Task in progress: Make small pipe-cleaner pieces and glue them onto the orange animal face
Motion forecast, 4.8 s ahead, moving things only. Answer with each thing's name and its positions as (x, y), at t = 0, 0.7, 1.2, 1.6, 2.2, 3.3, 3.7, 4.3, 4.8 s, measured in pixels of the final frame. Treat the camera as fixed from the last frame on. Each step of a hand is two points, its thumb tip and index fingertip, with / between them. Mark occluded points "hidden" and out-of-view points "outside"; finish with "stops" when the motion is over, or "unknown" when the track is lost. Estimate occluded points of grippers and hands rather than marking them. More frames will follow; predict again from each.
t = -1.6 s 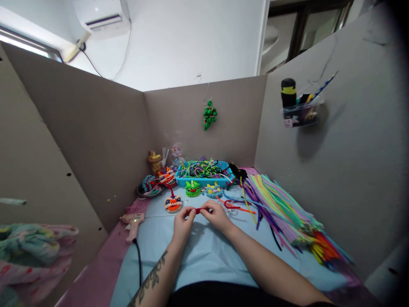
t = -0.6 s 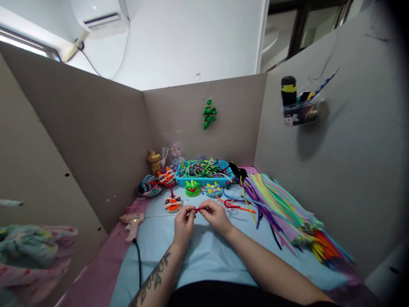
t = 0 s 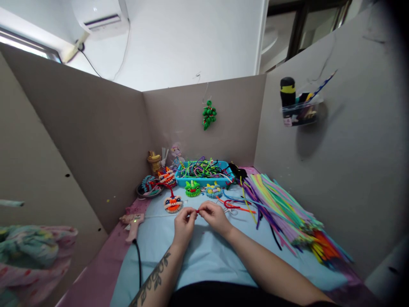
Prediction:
small red pipe-cleaner piece: (197, 211) (197, 209) (199, 209) (200, 208) (184, 222) stops
left hand: (195, 212)/(197, 214) (194, 209)/(193, 210) (198, 210)/(197, 216) (192, 208)/(192, 208) (170, 211)/(171, 209) (170, 211)/(168, 207) (175, 212)/(172, 206) (174, 212)/(171, 207) (166, 210)/(161, 207)
right hand: (201, 211)/(199, 213) (202, 208)/(202, 209) (202, 205)/(204, 210) (204, 205)/(205, 210) (185, 215)/(186, 217) (254, 195)/(251, 191) (265, 199)/(262, 200) (247, 190)/(246, 188) (246, 185)/(245, 188)

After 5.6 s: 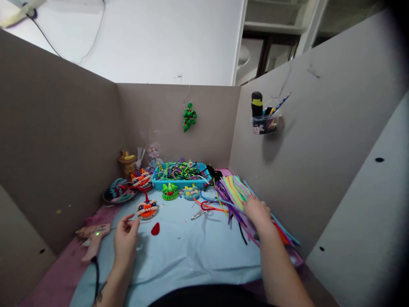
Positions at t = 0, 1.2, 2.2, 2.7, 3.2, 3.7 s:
bundle of pastel pipe cleaners: (242, 203) (232, 206) (229, 205) stops
right hand: (244, 202)/(248, 200) (256, 198)/(252, 197) (237, 204)/(239, 203) (238, 197)/(236, 198) (229, 200)/(228, 197) (228, 200)/(225, 200)

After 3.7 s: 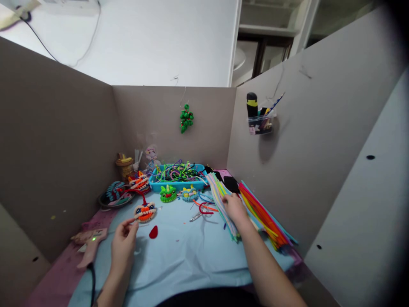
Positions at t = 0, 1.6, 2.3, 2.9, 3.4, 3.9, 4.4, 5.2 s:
bundle of pastel pipe cleaners: (224, 206) (231, 206) (243, 204) (233, 203) (239, 208) stops
long pale pink pipe cleaner: hidden (209, 200) (230, 191) (230, 186) (241, 199) stops
short pale pink pipe cleaner: hidden hidden hidden hidden (206, 169) (162, 213) (166, 227) (165, 225)
left hand: (139, 221)/(135, 219) (140, 222)/(137, 220) (139, 223)/(137, 221) (140, 222)/(138, 220) (140, 222)/(138, 220) (153, 227)/(153, 218) (163, 229)/(165, 226) (161, 227)/(163, 225)
right hand: (226, 201)/(223, 201) (211, 196)/(211, 201) (236, 194)/(235, 196) (229, 188)/(231, 187) (211, 176)/(209, 179) (174, 217)/(174, 223) (170, 225)/(167, 225) (170, 222)/(168, 224)

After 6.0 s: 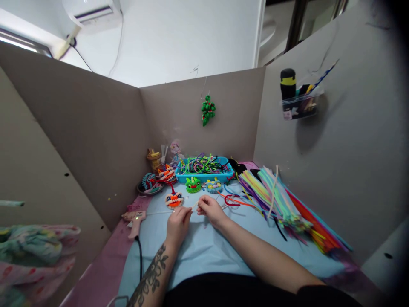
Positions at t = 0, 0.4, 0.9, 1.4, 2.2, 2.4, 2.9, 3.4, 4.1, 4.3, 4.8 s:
short pale pink pipe cleaner: (194, 210) (189, 204) (195, 201) (196, 201) (198, 201) (200, 203) (199, 202) (200, 202) (197, 201) (197, 201) (194, 203)
left hand: (189, 213)/(191, 208) (189, 210)/(191, 207) (187, 203)/(189, 206) (189, 204)/(190, 209) (195, 210)/(194, 219) (193, 208)/(195, 208) (191, 209)/(190, 205) (195, 212)/(196, 211) (190, 207)/(193, 208) (190, 207)/(193, 210) (190, 208)/(190, 211)
right hand: (198, 200)/(199, 203) (197, 201)/(198, 203) (193, 205)/(195, 209) (194, 208)/(195, 209) (195, 209)/(195, 211) (197, 203)/(198, 206) (196, 203)/(198, 207) (197, 204)/(198, 207) (195, 207)/(198, 209) (196, 208)/(199, 209) (195, 208)/(195, 210)

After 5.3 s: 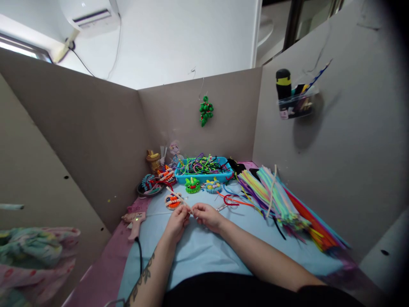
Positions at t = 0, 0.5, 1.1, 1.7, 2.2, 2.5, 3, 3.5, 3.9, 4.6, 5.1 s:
short pale pink pipe cleaner: (187, 205) (195, 202) (191, 207) (188, 209) (193, 217) (193, 220) (196, 208) (194, 206) (194, 206) (193, 210) (195, 207)
left hand: (189, 207)/(190, 211) (187, 207)/(189, 212) (188, 206)/(188, 212) (194, 211)/(192, 214) (193, 210)/(192, 217) (194, 212)/(191, 216) (193, 211)/(194, 211) (194, 212)/(191, 207) (194, 211)/(189, 207) (193, 210)/(192, 210) (196, 213)/(195, 213)

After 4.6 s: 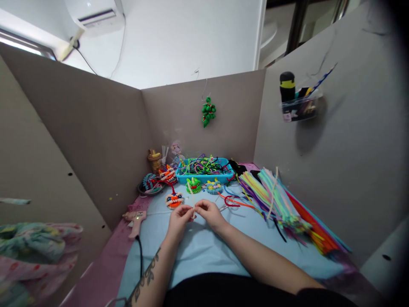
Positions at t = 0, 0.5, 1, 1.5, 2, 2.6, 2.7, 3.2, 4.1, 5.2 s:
left hand: (194, 209)/(193, 210) (197, 212)/(196, 213) (195, 209)/(198, 211) (196, 209)/(199, 215) (196, 209)/(200, 214) (195, 209)/(195, 211) (196, 209)/(196, 212) (196, 212)/(196, 214) (196, 211)/(196, 205) (195, 209)/(195, 210)
right hand: (194, 208)/(196, 209) (195, 209)/(196, 210) (195, 207)/(196, 207) (195, 206)/(196, 207) (196, 204)/(196, 207) (197, 204)/(199, 208) (197, 204)/(199, 208) (198, 202)/(201, 207) (197, 201)/(199, 206) (196, 198)/(198, 202)

